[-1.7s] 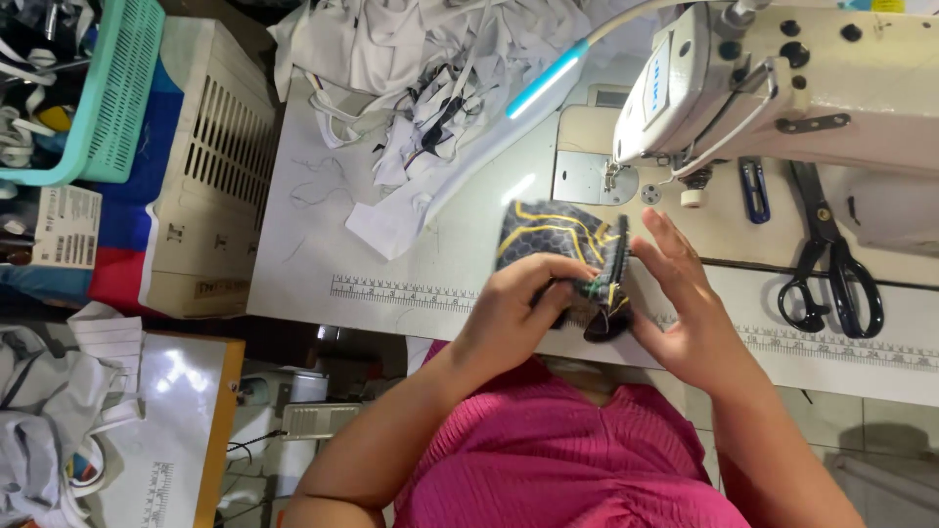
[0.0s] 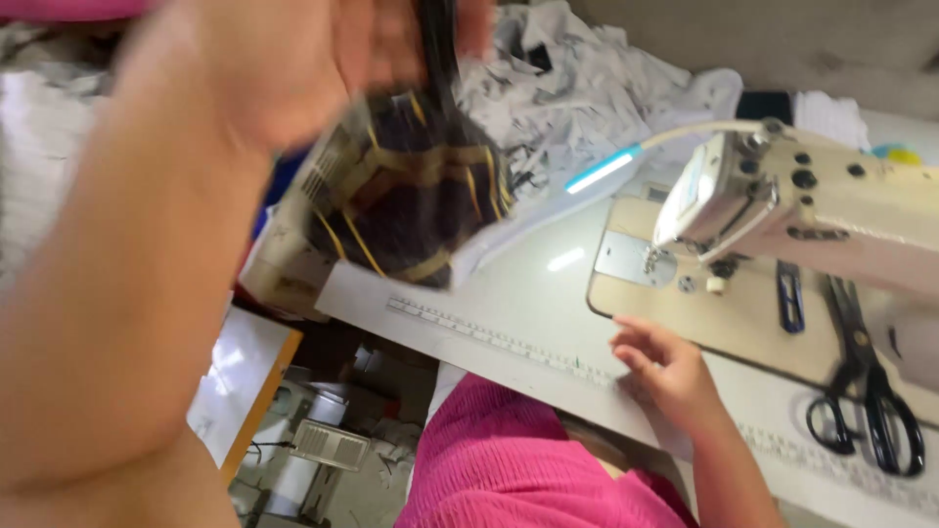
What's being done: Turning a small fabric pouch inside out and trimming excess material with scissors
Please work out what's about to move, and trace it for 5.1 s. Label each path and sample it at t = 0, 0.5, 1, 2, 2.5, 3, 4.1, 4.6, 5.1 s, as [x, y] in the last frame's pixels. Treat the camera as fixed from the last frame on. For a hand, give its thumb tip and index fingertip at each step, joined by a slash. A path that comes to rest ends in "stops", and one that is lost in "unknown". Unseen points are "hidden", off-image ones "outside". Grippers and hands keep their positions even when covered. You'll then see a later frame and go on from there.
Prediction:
black fabric pouch with yellow lines and hexagon pattern: hidden hidden outside outside [509, 149] [588, 320] [711, 365] [702, 370] [708, 384]
right hand: [621, 352]/[619, 320] [614, 360]/[604, 348] [613, 357]/[603, 346] [612, 354]/[602, 345] [605, 352]/[597, 343] [630, 360]/[645, 293] [738, 378]/[723, 354] [727, 390]/[718, 361] [733, 397]/[722, 371]

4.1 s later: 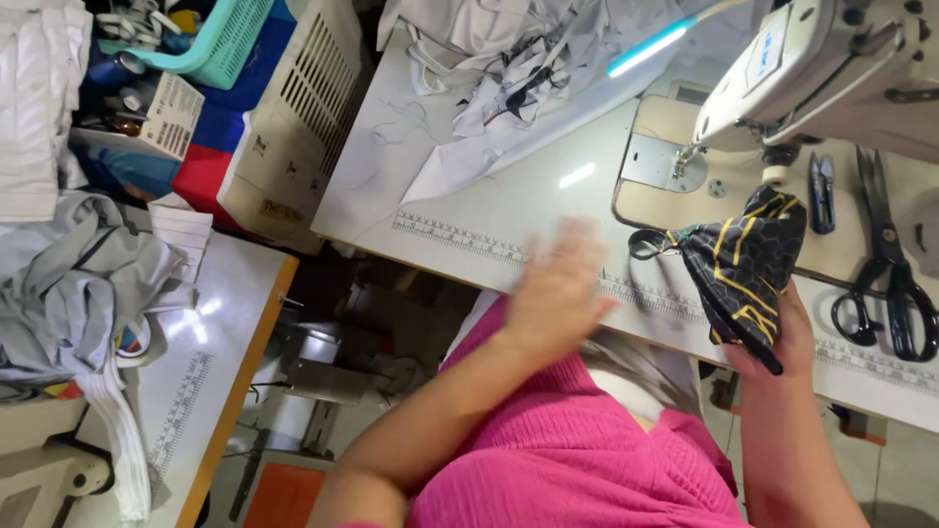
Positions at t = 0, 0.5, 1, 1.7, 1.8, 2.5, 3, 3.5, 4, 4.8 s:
black fabric pouch with yellow lines and hexagon pattern: [742, 271] [730, 278] [735, 292] [688, 275] [688, 278] [631, 273] [624, 233] [648, 242] [648, 222] [655, 247]
left hand: [604, 297]/[589, 236] [389, 218]/[340, 183] [395, 179]/[361, 146] [657, 321]/[650, 197] [658, 305]/[659, 204] [555, 247]/[550, 242] [556, 203]/[548, 173] [632, 238]/[643, 184] [628, 275]/[632, 222] [637, 275]/[660, 205]
right hand: [772, 282]/[755, 260] [756, 295]/[746, 268] [761, 303]/[749, 278] [712, 298]/[692, 261] [709, 299]/[687, 258] [705, 281]/[704, 211] [682, 228]/[697, 194] [675, 241]/[689, 212] [662, 220]/[698, 180] [678, 231]/[688, 194]

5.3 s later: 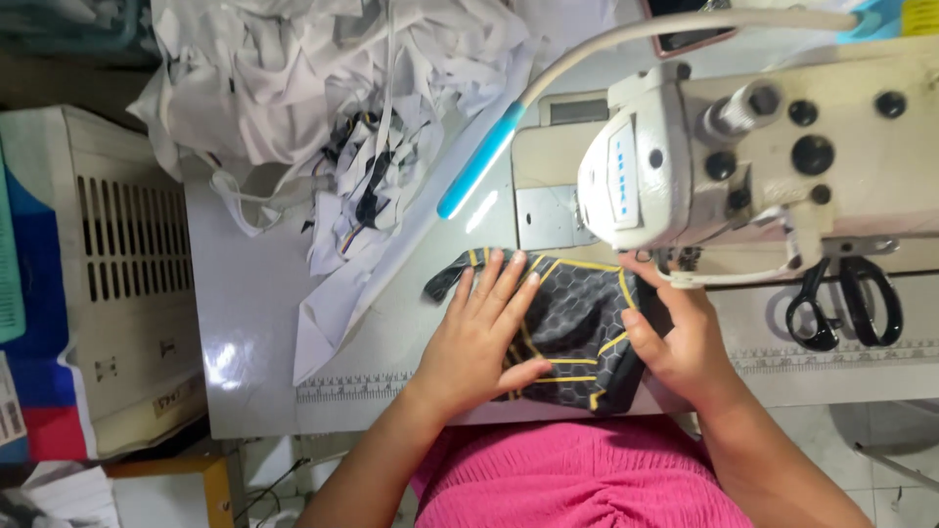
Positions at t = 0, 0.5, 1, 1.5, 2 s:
black fabric pouch with yellow lines and hexagon pattern: [575, 330] [571, 327] [633, 358] [735, 399] [881, 481]
left hand: [553, 365]/[534, 275] [522, 372]/[498, 357] [595, 413]/[602, 411] [704, 470]/[712, 460] [724, 505]/[727, 490]
right hand: [622, 315]/[625, 260] [593, 434]/[581, 369] [763, 410]/[734, 335] [865, 408]/[837, 377] outside

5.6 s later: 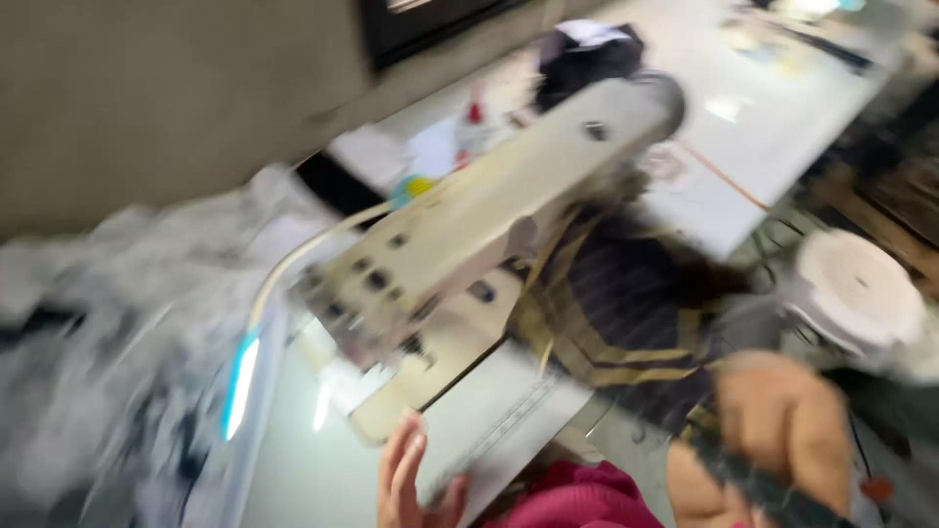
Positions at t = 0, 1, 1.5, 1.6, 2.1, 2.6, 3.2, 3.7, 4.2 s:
black fabric pouch with yellow lines and hexagon pattern: [624, 323] [389, 492] [388, 498] [384, 499] [365, 495] [330, 472] [333, 466] [337, 469] [336, 475]
left hand: [460, 478]/[424, 452] [340, 490]/[327, 468] [329, 479]/[325, 472] [329, 476]/[326, 472] [296, 489]/[303, 476] [391, 444]/[396, 428] [386, 435]/[393, 421] [379, 437]/[383, 420] [401, 487]/[416, 476]
right hand: [854, 495]/[831, 519] [469, 375]/[443, 383] [441, 387]/[433, 394] [442, 388]/[436, 399] [461, 411]/[450, 422] [456, 450]/[445, 446] [415, 427]/[415, 429] [424, 444]/[427, 442] [420, 466]/[427, 464]

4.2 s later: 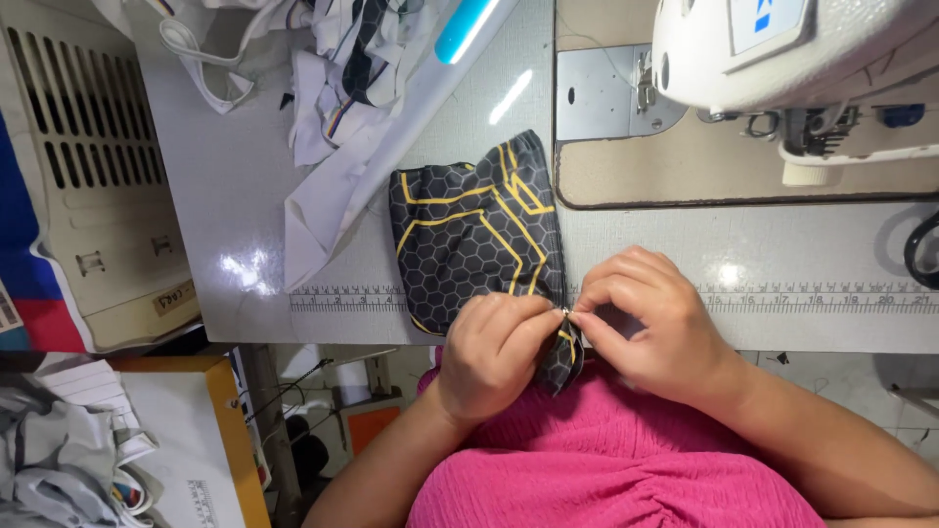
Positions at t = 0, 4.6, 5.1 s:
black fabric pouch with yellow lines and hexagon pattern: [477, 242] [542, 253] [542, 253]
left hand: [543, 320]/[562, 316] [439, 254]/[444, 257] [458, 328]/[493, 317]

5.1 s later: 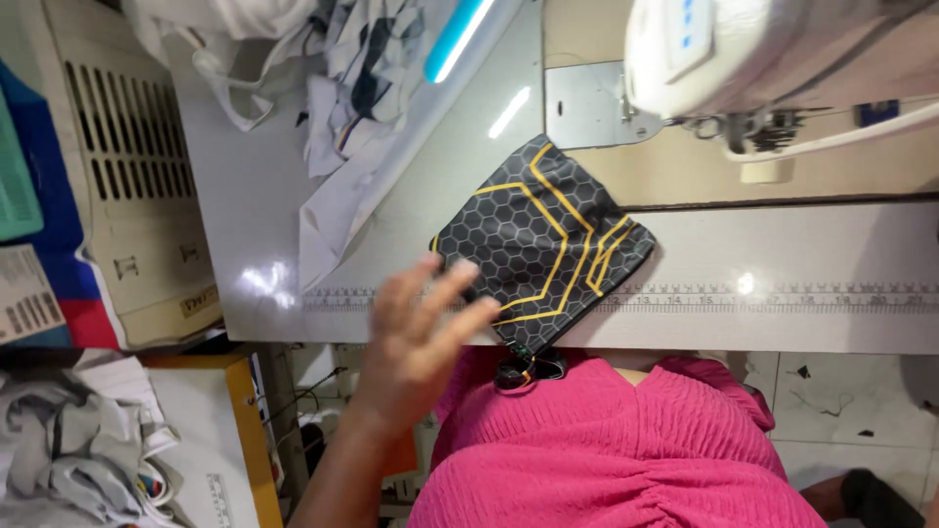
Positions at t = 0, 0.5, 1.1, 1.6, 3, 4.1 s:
black fabric pouch with yellow lines and hexagon pattern: [540, 246] [545, 246] [550, 287] [581, 347] [604, 322] [584, 381]
left hand: [462, 318]/[494, 307] [542, 382]/[550, 379] [453, 393]/[441, 397] [412, 301]/[398, 300] [564, 283]/[548, 274] [565, 356]/[564, 349]

